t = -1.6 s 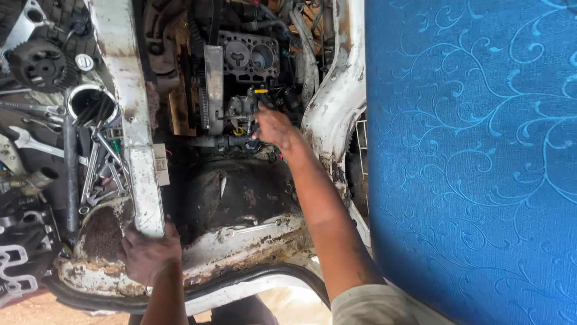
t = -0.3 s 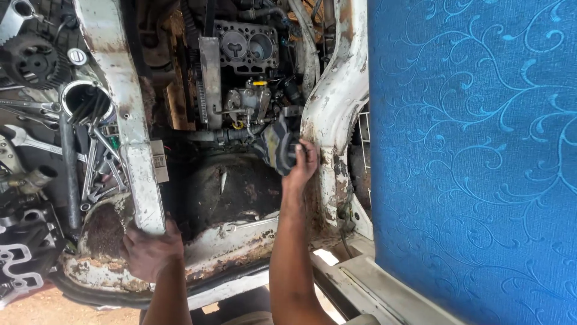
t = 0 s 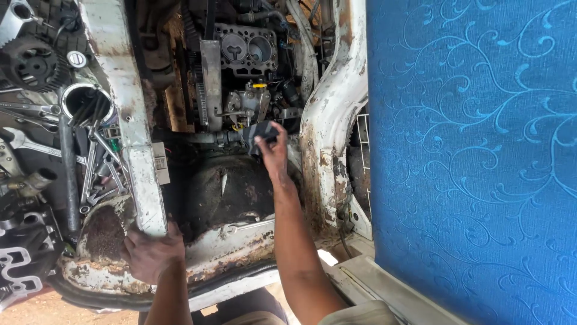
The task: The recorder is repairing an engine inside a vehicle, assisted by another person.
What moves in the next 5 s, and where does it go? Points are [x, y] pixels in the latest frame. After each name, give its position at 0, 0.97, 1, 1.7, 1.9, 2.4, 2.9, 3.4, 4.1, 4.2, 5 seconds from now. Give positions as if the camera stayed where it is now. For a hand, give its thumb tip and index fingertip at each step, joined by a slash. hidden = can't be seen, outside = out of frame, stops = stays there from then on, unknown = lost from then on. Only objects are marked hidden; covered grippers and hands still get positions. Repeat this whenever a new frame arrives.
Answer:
dark striped cleaning rag: [259, 137] [269, 125] [270, 125] [272, 124] [280, 133] [274, 146] [267, 138] [282, 129] [278, 125] [277, 114] [282, 88]
left hand: [174, 217]/[130, 226] [176, 217]/[137, 227] [176, 217]/[137, 228] [177, 217]/[138, 227] [177, 217]/[138, 228] [179, 217]/[138, 227] [180, 212]/[137, 219] stops
right hand: [255, 141]/[269, 125] [273, 108]/[285, 103] [279, 109]/[288, 103] [267, 118]/[286, 106] [270, 138]/[282, 120] [302, 152]/[298, 142] [281, 137]/[272, 138] [288, 130]/[288, 126] [289, 125]/[286, 120] [288, 112]/[288, 107] [279, 93]/[286, 90]

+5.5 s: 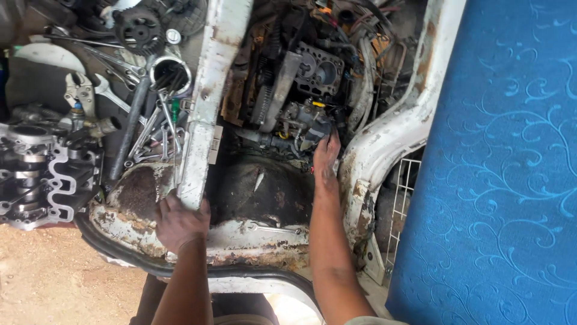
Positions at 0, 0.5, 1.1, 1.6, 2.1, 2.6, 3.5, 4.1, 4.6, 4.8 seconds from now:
dark striped cleaning rag: [322, 129] [295, 126] [302, 118] [308, 111] [305, 117] [299, 111] [302, 125] [308, 114] [306, 124] [307, 111]
left hand: [208, 197]/[168, 196] [205, 196]/[169, 193] [203, 192]/[169, 187] [201, 194]/[163, 191] [195, 182]/[157, 179] [196, 182]/[160, 178] [205, 198]/[172, 193] [201, 194]/[166, 192] stops
right hand: [326, 130]/[323, 123] [287, 131]/[295, 115] [315, 104]/[310, 103] [315, 88]/[314, 78] [285, 102]/[273, 81] [291, 99]/[285, 75] [292, 113]/[285, 99] [297, 93]/[296, 85] [308, 78]/[303, 75] [316, 73]/[315, 72]

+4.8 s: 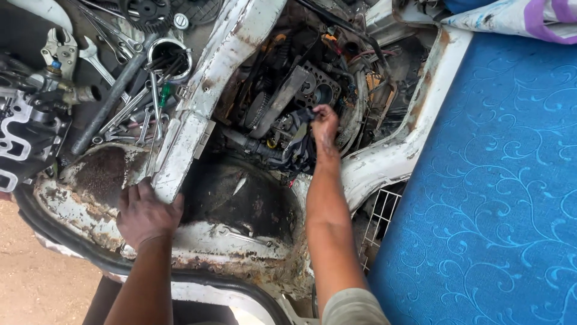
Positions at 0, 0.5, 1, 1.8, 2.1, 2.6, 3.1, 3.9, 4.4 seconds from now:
dark striped cleaning rag: [301, 140] [293, 149] [303, 138] [303, 146] [304, 151] [299, 153] [301, 153] [294, 152] [297, 148]
right hand: [317, 107]/[316, 106] [290, 110]/[287, 102] [320, 102]/[319, 101] [299, 122]/[298, 119] [299, 123]/[297, 122] [282, 126]/[283, 123] [278, 131]/[281, 129] [277, 118]/[277, 113] [297, 117]/[291, 115]

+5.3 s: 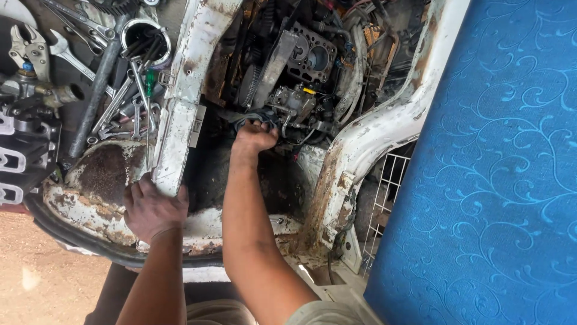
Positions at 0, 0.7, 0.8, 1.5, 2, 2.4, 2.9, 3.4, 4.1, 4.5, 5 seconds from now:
dark striped cleaning rag: [255, 122] [249, 127] [250, 127] [245, 125] [246, 122] [246, 121] [245, 122] [231, 136] [262, 166] [279, 142] [285, 146]
left hand: [185, 186]/[145, 182] [184, 191]/[145, 183] [185, 189]/[145, 182] [182, 191]/[142, 183] [181, 192]/[142, 184] [180, 190]/[142, 184] [182, 189]/[142, 183] [182, 189]/[142, 192] [182, 194]/[138, 186] [180, 191]/[136, 185] [176, 195]/[137, 187]
right hand: [274, 126]/[271, 119] [286, 139]/[271, 118] [290, 140]/[268, 115] [285, 134]/[271, 127] [286, 129]/[267, 112] [284, 128]/[263, 116] [273, 113]/[267, 112] [256, 138]/[260, 129] [306, 168]/[301, 159] [299, 146]/[296, 145] [289, 147]/[294, 142]

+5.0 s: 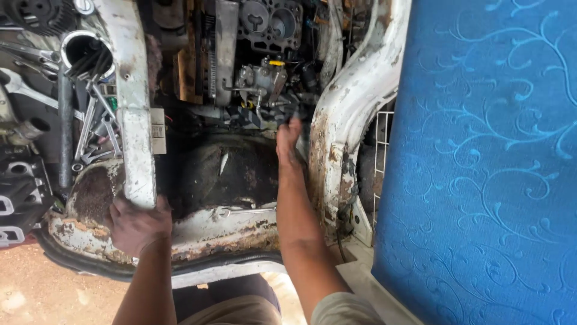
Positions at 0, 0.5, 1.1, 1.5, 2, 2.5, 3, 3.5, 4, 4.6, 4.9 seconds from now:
dark striped cleaning rag: [275, 116] [258, 115] [261, 113] [261, 115] [265, 85] [261, 89] [264, 79] [258, 92] [254, 89] [270, 81] [269, 95]
right hand: [279, 116]/[284, 108] [255, 130]/[260, 124] [254, 134]/[259, 114] [255, 129]/[258, 114] [254, 107]/[278, 63] [241, 74]/[270, 48] [261, 94]/[273, 57] [257, 84]/[244, 58] [253, 90]/[237, 58] [271, 88]/[270, 74] [279, 98]/[282, 95]

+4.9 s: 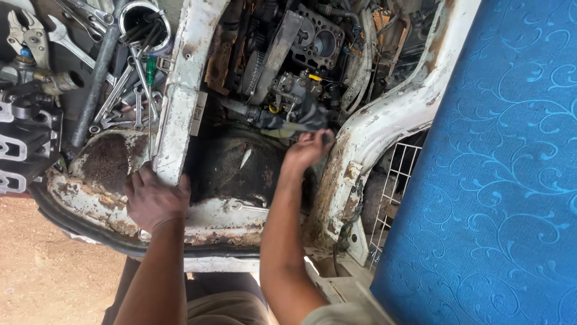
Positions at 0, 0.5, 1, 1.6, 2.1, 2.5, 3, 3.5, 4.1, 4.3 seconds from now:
dark striped cleaning rag: [305, 117] [316, 105] [308, 109] [288, 107] [289, 112] [292, 116] [298, 105] [299, 110] [281, 115] [277, 119]
right hand: [313, 122]/[317, 121] [339, 105]/[346, 96] [327, 105]/[335, 98] [289, 111]/[288, 72] [305, 116]/[280, 92] [308, 107]/[288, 83] [305, 107]/[299, 90] [308, 104]/[317, 93] [306, 93]/[297, 98] [290, 98]/[294, 94]

